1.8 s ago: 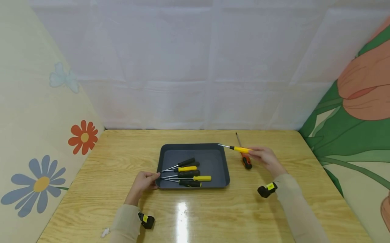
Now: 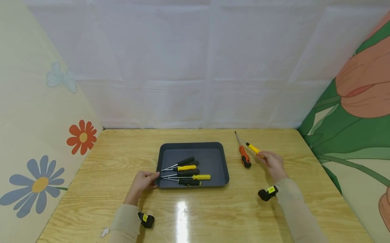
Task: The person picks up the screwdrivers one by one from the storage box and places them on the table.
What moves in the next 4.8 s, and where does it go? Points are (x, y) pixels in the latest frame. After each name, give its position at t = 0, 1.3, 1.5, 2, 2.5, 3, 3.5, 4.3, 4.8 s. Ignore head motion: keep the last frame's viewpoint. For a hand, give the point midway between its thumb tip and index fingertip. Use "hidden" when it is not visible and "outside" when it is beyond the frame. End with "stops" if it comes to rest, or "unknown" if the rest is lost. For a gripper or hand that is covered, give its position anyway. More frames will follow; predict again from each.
right hand: (261, 153) (263, 157) (262, 158) (260, 159) (260, 159) (262, 157) (264, 153) (258, 146) (252, 143)

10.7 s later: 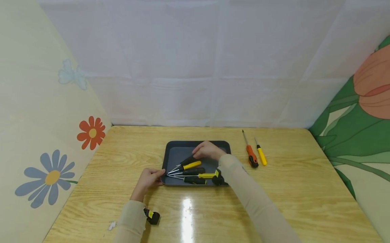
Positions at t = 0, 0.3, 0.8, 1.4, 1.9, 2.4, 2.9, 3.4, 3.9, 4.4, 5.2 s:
long black-handled screwdriver: (184, 163) (184, 163) (185, 162) (192, 158) (196, 154) (204, 151) (207, 151) (212, 150) (219, 149) (225, 148) (238, 147)
right hand: (194, 157) (192, 158) (194, 157) (202, 153) (208, 149) (216, 147) (220, 147) (227, 146) (233, 146) (239, 146) (252, 147)

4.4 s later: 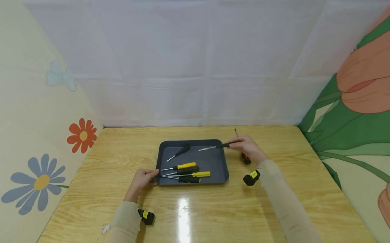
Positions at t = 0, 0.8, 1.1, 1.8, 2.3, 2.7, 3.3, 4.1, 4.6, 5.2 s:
long black-handled screwdriver: (218, 146) (231, 145) (235, 144) (246, 143) (256, 141) (260, 142) (261, 143) (259, 145) stops
right hand: (232, 144) (244, 144) (250, 144) (258, 146) (265, 145) (268, 147) (269, 148) stops

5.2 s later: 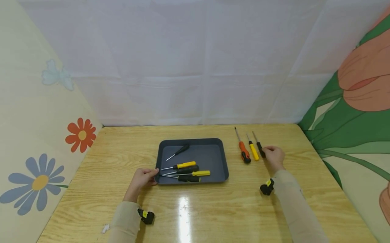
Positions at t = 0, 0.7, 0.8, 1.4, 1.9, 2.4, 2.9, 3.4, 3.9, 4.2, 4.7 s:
right hand: (267, 149) (268, 145) (267, 145) (260, 146) (255, 147) (251, 146) (245, 145) (238, 144) (232, 144) (229, 144) (226, 144)

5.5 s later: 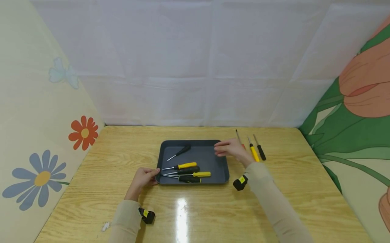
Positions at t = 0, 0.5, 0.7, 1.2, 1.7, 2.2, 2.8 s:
right hand: (217, 147) (212, 149) (210, 149) (206, 151) (203, 153) (200, 155) (197, 158)

